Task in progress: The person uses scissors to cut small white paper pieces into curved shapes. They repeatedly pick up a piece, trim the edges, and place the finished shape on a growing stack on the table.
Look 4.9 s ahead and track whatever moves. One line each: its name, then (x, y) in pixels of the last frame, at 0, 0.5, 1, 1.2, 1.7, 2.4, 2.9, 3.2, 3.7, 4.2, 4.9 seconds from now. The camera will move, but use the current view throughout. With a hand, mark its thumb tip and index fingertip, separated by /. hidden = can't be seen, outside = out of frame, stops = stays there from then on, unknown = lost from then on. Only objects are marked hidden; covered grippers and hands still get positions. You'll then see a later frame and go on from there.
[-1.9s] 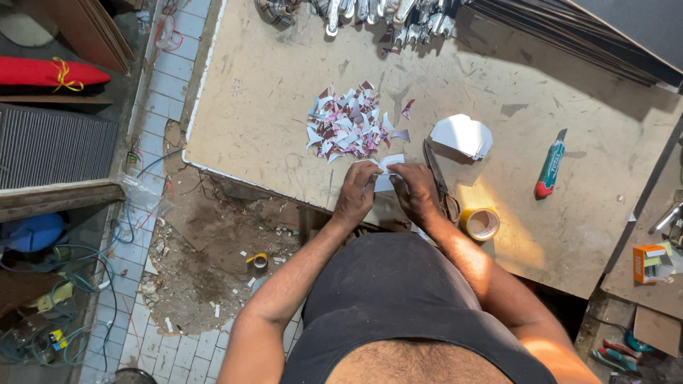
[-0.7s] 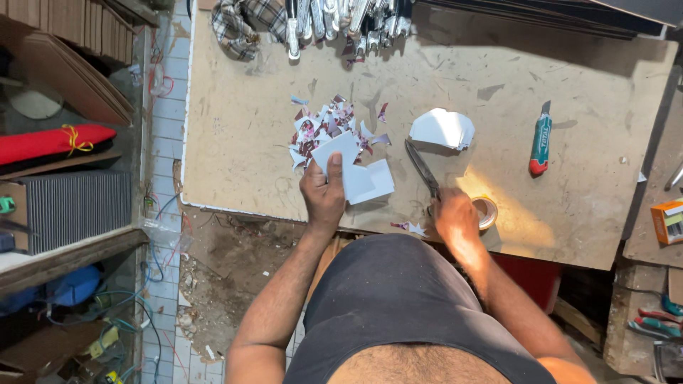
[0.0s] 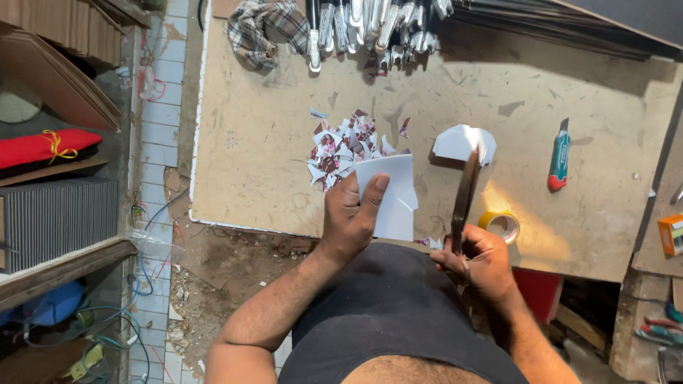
large metal scissors: (459, 224) (416, 224) (415, 232) (414, 233) (408, 230) (421, 202) (434, 193) (441, 197) (414, 223) (393, 229) (407, 229)
notched white paper piece: (388, 195) (393, 211) (382, 217) (380, 227) (364, 237) (365, 215) (378, 226) (381, 220) (339, 202) (350, 201) (356, 206)
left hand: (383, 180)/(394, 172) (391, 195)/(395, 197) (383, 198)/(394, 200) (387, 208)/(399, 214) (377, 218)/(392, 227) (362, 196)/(380, 199) (388, 236)/(399, 223) (391, 235)/(403, 218) (356, 203)/(369, 196) (366, 200)/(373, 191) (373, 205)/(381, 195)
right hand: (436, 255)/(443, 249) (390, 259)/(397, 239) (401, 262)/(402, 254) (406, 262)/(400, 247) (405, 260)/(401, 247) (393, 240)/(396, 227) (414, 238)/(416, 227) (422, 229)/(422, 212) (407, 261)/(404, 231) (378, 260)/(384, 229) (401, 257)/(413, 258)

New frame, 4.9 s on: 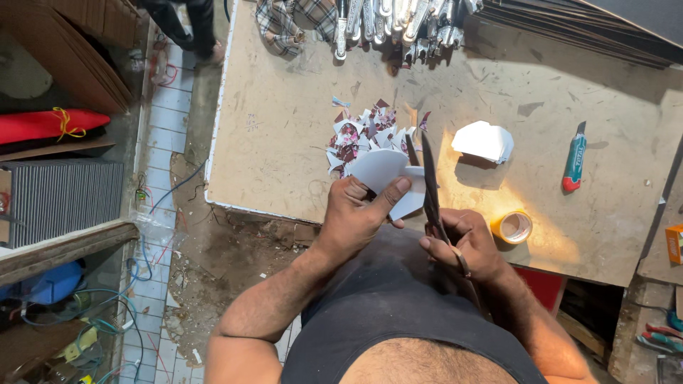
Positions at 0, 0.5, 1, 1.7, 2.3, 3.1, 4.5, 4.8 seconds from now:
large metal scissors: (433, 213) (428, 208) (461, 203) (471, 204) stops
notched white paper piece: (391, 181) (399, 180) (390, 157) (482, 142) (487, 126) (494, 135) stops
left hand: (405, 184)/(411, 176) (403, 188)/(408, 188) (393, 171)/(394, 174) (427, 176)/(424, 158) (381, 192)/(374, 177) (388, 194)/(373, 173) (394, 189)/(401, 177) (394, 191)/(402, 178)
right hand: (423, 243)/(434, 245) (424, 242)/(436, 243) (445, 222)/(463, 232) (493, 154)/(497, 144) (449, 137)/(500, 120) (417, 195)/(431, 179) (421, 190)/(420, 174) (415, 191)/(414, 182)

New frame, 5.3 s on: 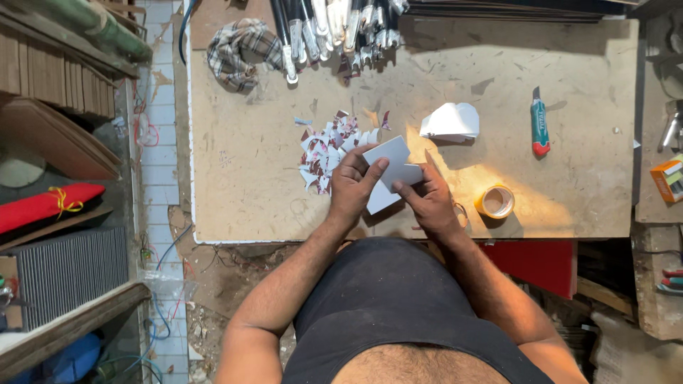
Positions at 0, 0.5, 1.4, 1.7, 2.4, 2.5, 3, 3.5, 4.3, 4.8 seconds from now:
large metal scissors: (450, 195) (445, 190) (441, 213) (443, 207) (444, 208) (442, 209) (439, 193) (451, 176) (437, 202) (441, 208)
notched white paper piece: (390, 173) (356, 161) (415, 194) (424, 201) (412, 224) (407, 225) (403, 206) (416, 207) (395, 178) (397, 189)
left hand: (382, 163)/(379, 149) (351, 156)/(360, 157) (409, 176)/(418, 173) (415, 184)/(418, 182) (411, 200)/(420, 203) (407, 202)/(417, 204) (397, 189)/(406, 190) (425, 213)/(430, 207) (408, 177)/(411, 174) (407, 185)/(405, 173)
right hand: (396, 186)/(399, 172) (438, 212)/(450, 201) (436, 268)/(423, 233) (434, 257)/(424, 230) (449, 241)/(461, 234) (448, 241)/(459, 231) (442, 230)/(439, 219) (446, 217)/(448, 212) (432, 243)/(426, 207) (441, 239)/(439, 223)

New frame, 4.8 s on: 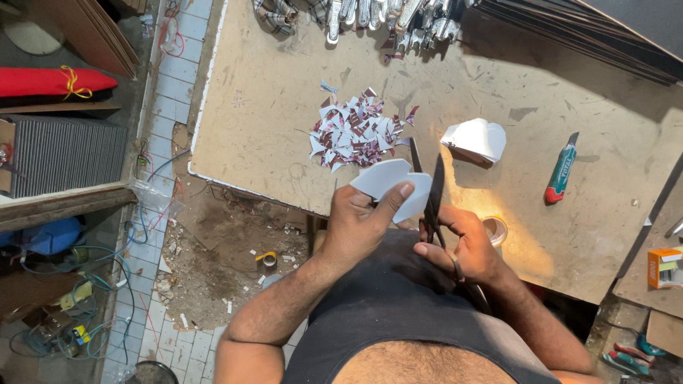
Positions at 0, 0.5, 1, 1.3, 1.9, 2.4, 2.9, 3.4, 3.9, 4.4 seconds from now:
large metal scissors: (431, 219) (427, 218) (438, 188) (442, 182) (435, 182) stops
notched white paper piece: (393, 188) (389, 199) (364, 156) (379, 158) (471, 134) stops
left hand: (404, 186)/(407, 173) (401, 201)/(405, 202) (378, 159)/(383, 161) (390, 155)/(393, 156) (360, 181)/(347, 167) (363, 186)/(347, 170) (366, 185)/(350, 167) (367, 183)/(353, 165) (368, 181)/(355, 161) (370, 179)/(359, 151)
right hand: (420, 249)/(423, 232) (423, 253)/(434, 246) (437, 218)/(447, 221) (434, 199)/(442, 190) (472, 159)/(492, 142) (393, 197)/(399, 176) (388, 189)/(392, 172) (385, 194)/(392, 176) (386, 187)/(390, 173) (402, 177)/(407, 162)

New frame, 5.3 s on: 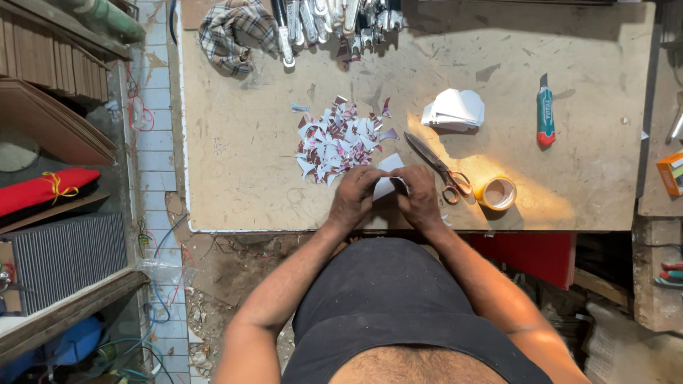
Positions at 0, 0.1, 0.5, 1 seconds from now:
large metal scissors: (441, 170) (441, 170) (441, 170) (428, 176)
notched white paper piece: (388, 179) (384, 168) (375, 146) (362, 169)
left hand: (379, 184)/(379, 164) (380, 172)/(367, 148) (372, 142)/(378, 143) (357, 157)/(365, 155)
right hand: (400, 185)/(394, 172) (395, 179)/(397, 170) (411, 170)/(416, 159) (433, 199)/(428, 195)

